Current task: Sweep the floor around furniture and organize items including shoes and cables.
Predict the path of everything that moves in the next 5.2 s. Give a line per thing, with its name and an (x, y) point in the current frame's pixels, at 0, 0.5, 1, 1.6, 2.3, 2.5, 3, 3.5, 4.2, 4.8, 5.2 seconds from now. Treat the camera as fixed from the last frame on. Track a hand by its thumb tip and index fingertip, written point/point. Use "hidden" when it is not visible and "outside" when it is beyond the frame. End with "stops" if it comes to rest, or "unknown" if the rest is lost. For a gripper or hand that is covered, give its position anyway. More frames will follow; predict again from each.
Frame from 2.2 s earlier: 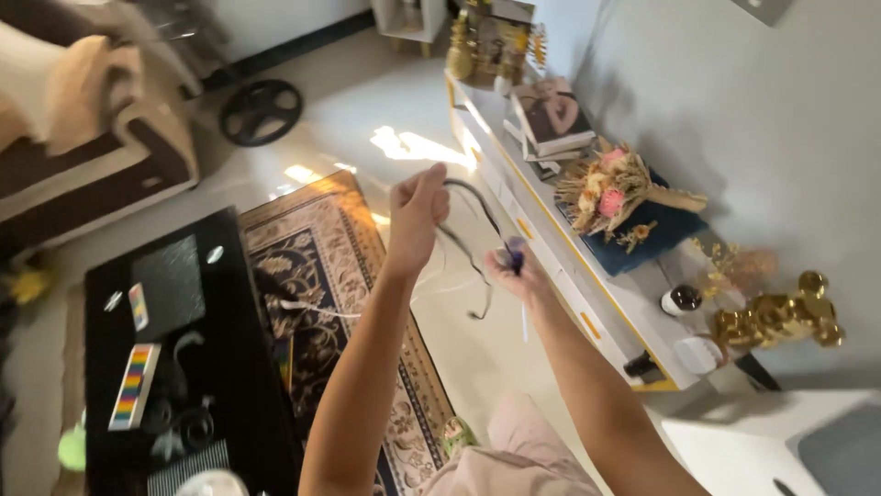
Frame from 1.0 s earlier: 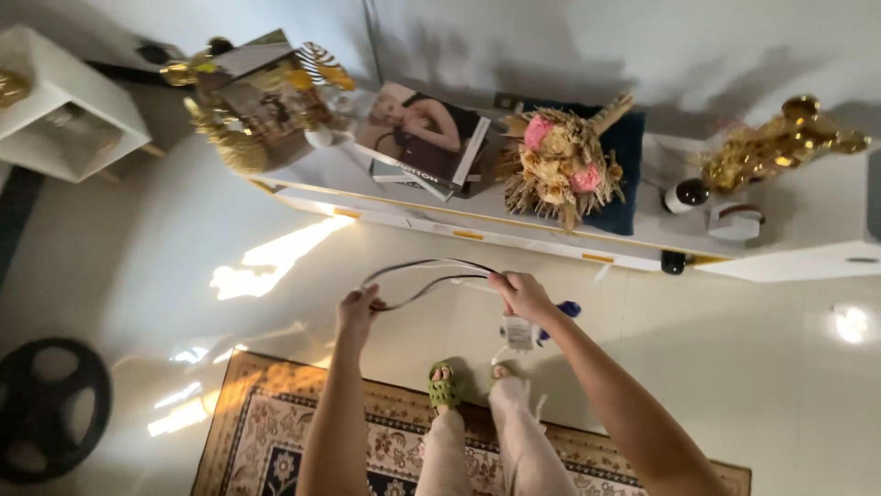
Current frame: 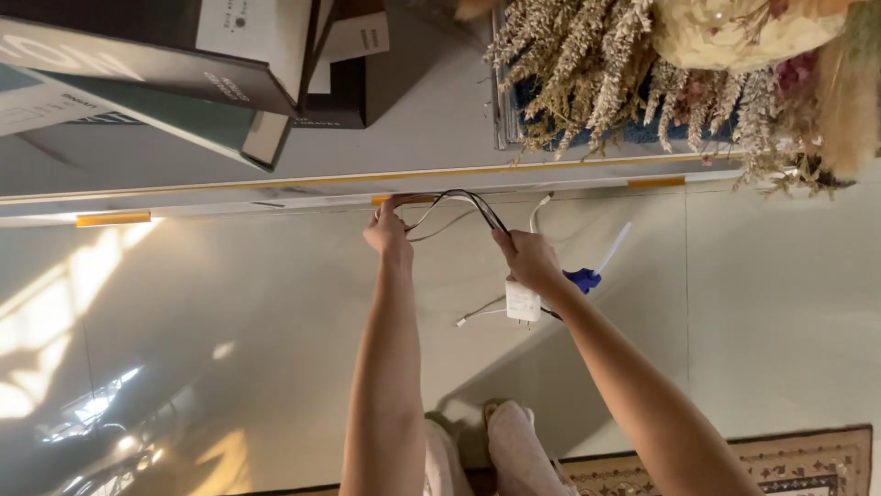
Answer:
bundle of cables with white charger and blue glue gun: (507, 255) (470, 311) (464, 315) (474, 360) (397, 260) (389, 282) (400, 273) (406, 255) (387, 270) hidden hidden
white drawer with gold handle: (406, 200) (380, 259) (382, 281) (379, 311) (379, 311) (379, 311) (379, 311) (379, 311) (379, 295) (381, 247) (384, 197)
left hand: (390, 197)/(394, 205) (376, 287)/(384, 294) (376, 310)/(384, 311) (414, 370)/(420, 376) (351, 318)/(352, 311) (459, 353)/(448, 333) (471, 323)/(475, 340) (447, 251)/(431, 230) (373, 339)/(352, 295) (369, 247)/(347, 212) (349, 190)/(323, 160)
right hand: (494, 231)/(508, 258) (427, 299)/(450, 310) (412, 330)/(445, 335) (432, 390)/(466, 385) (342, 256)/(371, 252) (350, 261)/(363, 245) (423, 243)/(408, 208) (475, 213)/(466, 196) (421, 338)/(405, 309) (410, 250)/(411, 203) (411, 192)/(416, 145)

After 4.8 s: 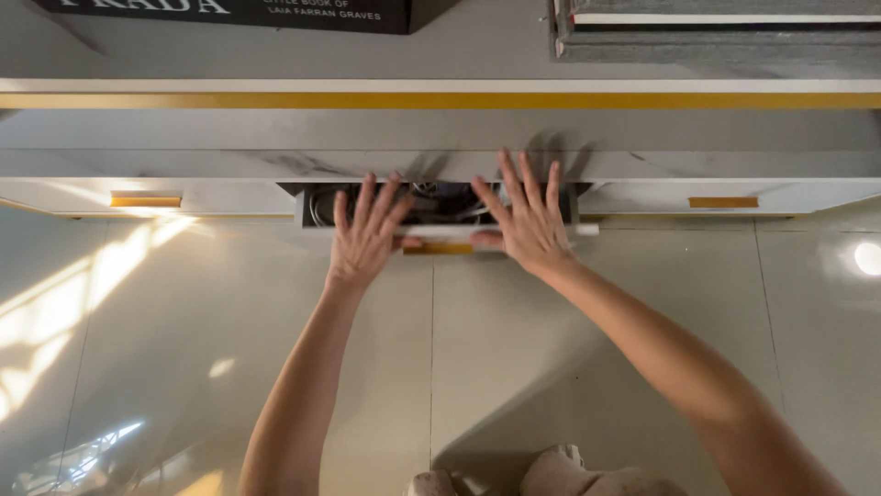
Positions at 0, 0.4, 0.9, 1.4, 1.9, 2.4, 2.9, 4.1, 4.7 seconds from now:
white drawer with gold handle: (438, 220) (442, 182) (436, 199) (436, 199) hidden hidden hidden hidden hidden
left hand: (420, 237)/(403, 191) (404, 185)/(385, 140) (555, 243)/(577, 164) unknown
right hand: (465, 238)/(474, 174) (469, 186)/(480, 130) (542, 234)/(561, 160) unknown

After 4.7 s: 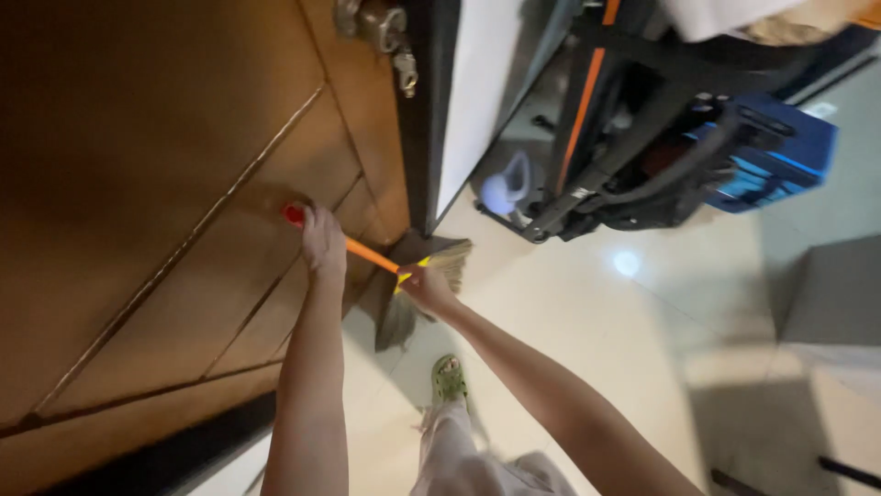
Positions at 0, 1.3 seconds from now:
straw broom with orange handle: (399, 271) (406, 395)
left hand: (334, 233)/(329, 216) (446, 462)/(444, 461)
right hand: (400, 286)/(397, 273) (428, 442)/(433, 446)

